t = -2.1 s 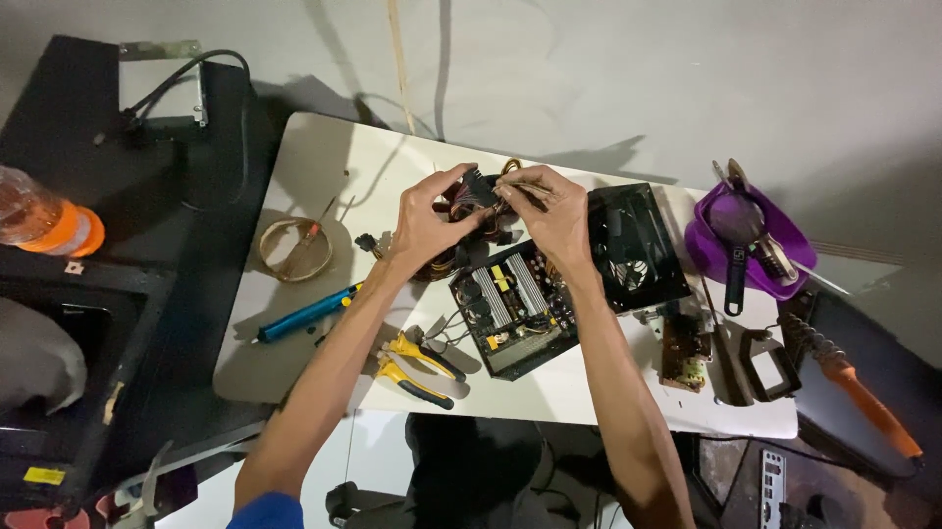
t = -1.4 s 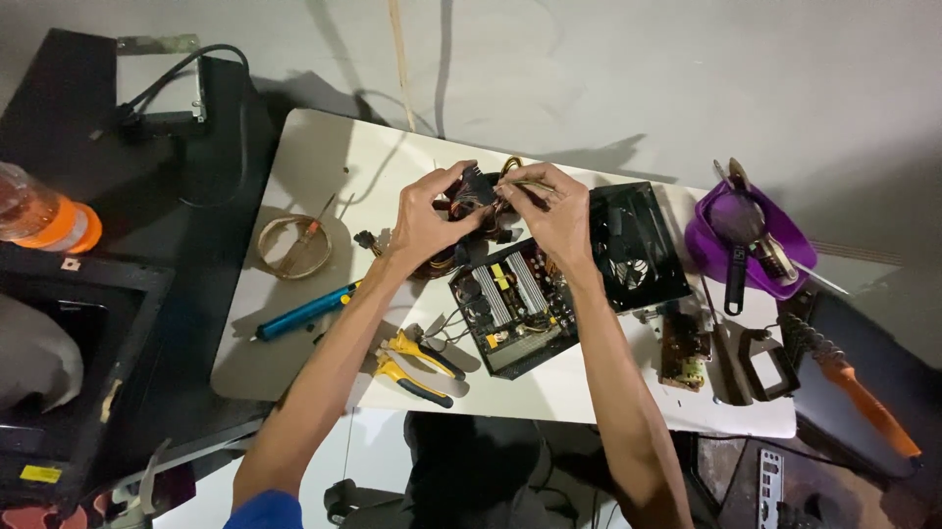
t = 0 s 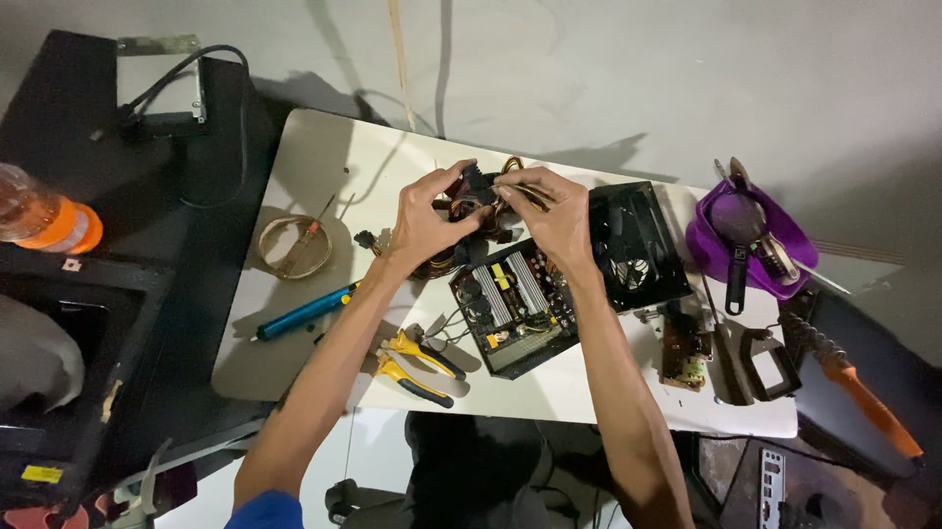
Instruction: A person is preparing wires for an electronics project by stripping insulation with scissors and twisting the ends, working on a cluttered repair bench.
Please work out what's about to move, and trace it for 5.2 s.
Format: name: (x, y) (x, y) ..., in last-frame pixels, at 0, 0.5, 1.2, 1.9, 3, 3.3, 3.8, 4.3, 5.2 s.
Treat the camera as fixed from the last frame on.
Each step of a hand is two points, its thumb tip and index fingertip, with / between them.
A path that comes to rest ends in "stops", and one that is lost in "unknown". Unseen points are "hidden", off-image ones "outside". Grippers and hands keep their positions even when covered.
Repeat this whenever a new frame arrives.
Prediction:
short thin jumper wire: hidden hidden hidden hidden hidden (476, 186) (439, 184) (471, 192) (487, 180)
left hand: (484, 208)/(476, 158) (485, 207)/(474, 158) (484, 214)/(479, 162) (484, 211)/(480, 159) (479, 190)/(480, 184) (472, 185)/(474, 187) (457, 180)/(453, 179) (466, 189)/(472, 189) (474, 189)/(480, 182)

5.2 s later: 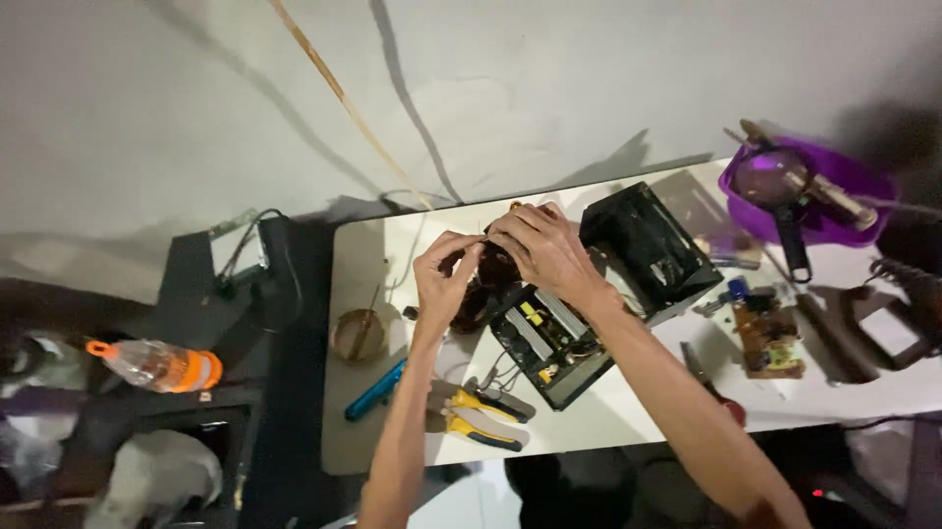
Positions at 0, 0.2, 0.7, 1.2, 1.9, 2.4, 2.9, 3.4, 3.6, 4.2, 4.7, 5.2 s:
open power supply unit: (551, 341) (551, 341) (551, 341) (569, 331) (597, 349) (597, 365) (578, 371) stops
short thin jumper wire: (484, 238) (486, 242) hidden hidden hidden hidden hidden (514, 275) (515, 273) (518, 267) (458, 254) (506, 256)
left hand: (481, 247)/(484, 240) (484, 246)/(486, 239) (471, 238)/(477, 237) (480, 247)/(483, 253) (490, 258)/(491, 258) (512, 268)/(510, 262) (508, 280)/(509, 277) (510, 273)/(514, 271) (512, 274)/(513, 275) (505, 270)/(511, 268) (507, 265)/(513, 260) (495, 258)/(500, 253)
right hand: (495, 235)/(492, 232) (493, 235)/(494, 235) (506, 222)/(515, 229) (542, 378)/(575, 390) (590, 402)/(625, 420) (586, 340)/(592, 341) (520, 272)/(520, 277) (526, 276)/(523, 269) (527, 272)/(524, 272) (528, 275)/(526, 267) (548, 253)/(547, 272) (527, 276)/(526, 256)

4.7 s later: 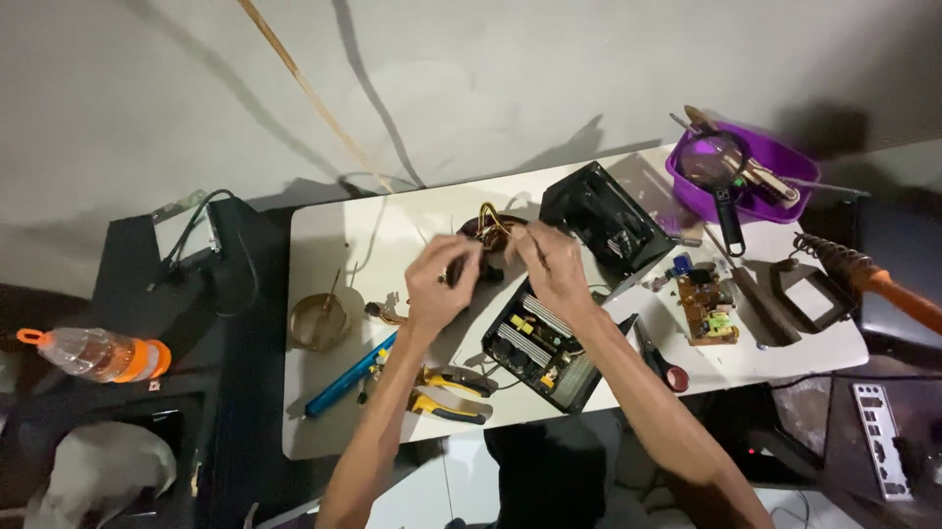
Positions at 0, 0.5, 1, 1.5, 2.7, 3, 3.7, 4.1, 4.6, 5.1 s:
short thin jumper wire: (424, 238) (472, 239) (476, 239) (478, 241) hidden hidden hidden hidden hidden hidden
left hand: (474, 248)/(479, 243) (462, 241)/(466, 236) (472, 244)/(470, 235) (476, 245)/(481, 245) (483, 266)/(461, 225) (481, 261)/(456, 223) stops
right hand: (514, 234)/(513, 254) (493, 258)/(491, 238) (495, 238)/(487, 232) (491, 246)/(488, 237) (488, 234)/(496, 224) (484, 231)/(486, 222) (484, 230)/(488, 222) (484, 232)/(483, 225) (481, 238)/(485, 226) (480, 239)/(483, 226)

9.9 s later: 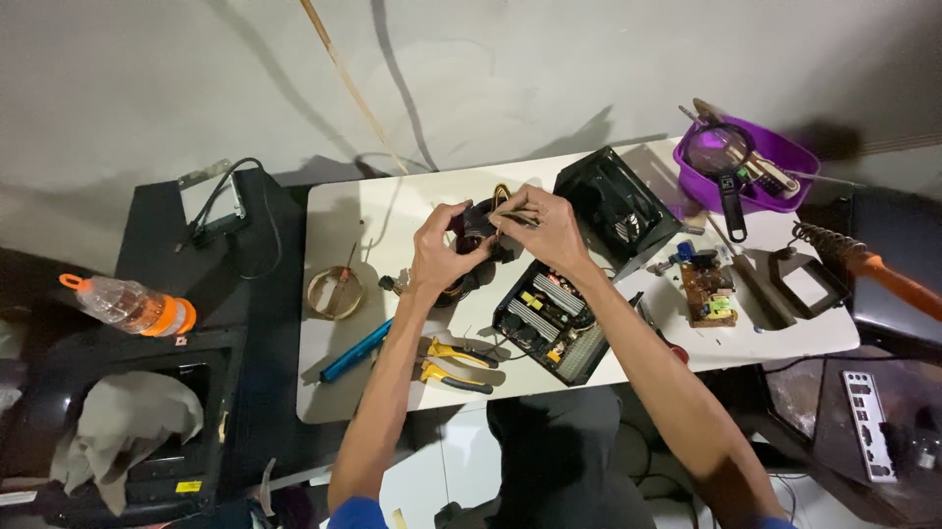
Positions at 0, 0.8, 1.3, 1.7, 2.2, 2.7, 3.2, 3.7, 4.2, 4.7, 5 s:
black power connector with cable bundle: (477, 222) (473, 219) (470, 221) (471, 219) (470, 219) (470, 218) (483, 214) (497, 222) stops
metal tweezers: (520, 216) (518, 215) (516, 217) (516, 217) (515, 218) (515, 220) (524, 203) (518, 257) (510, 323) (558, 405) (571, 450)
left hand: (489, 240)/(469, 206) (485, 245)/(471, 197) (483, 245)/(469, 200) (484, 242)/(471, 197) (482, 242)/(469, 197) (483, 239)/(470, 197) (479, 227)/(462, 181) (524, 240)/(523, 210) (549, 304)/(547, 300) (599, 396)/(599, 388) (605, 439)/(607, 445)
right hand: (499, 219)/(499, 210) (495, 217)/(495, 208) (494, 219)/(493, 209) (493, 222)/(494, 209) (494, 220)/(494, 209) (492, 223)/(492, 213) (498, 209)/(499, 197) (534, 244)/(531, 236) (587, 341)/(589, 316) (632, 421)/(628, 422) (630, 460)/(628, 467)

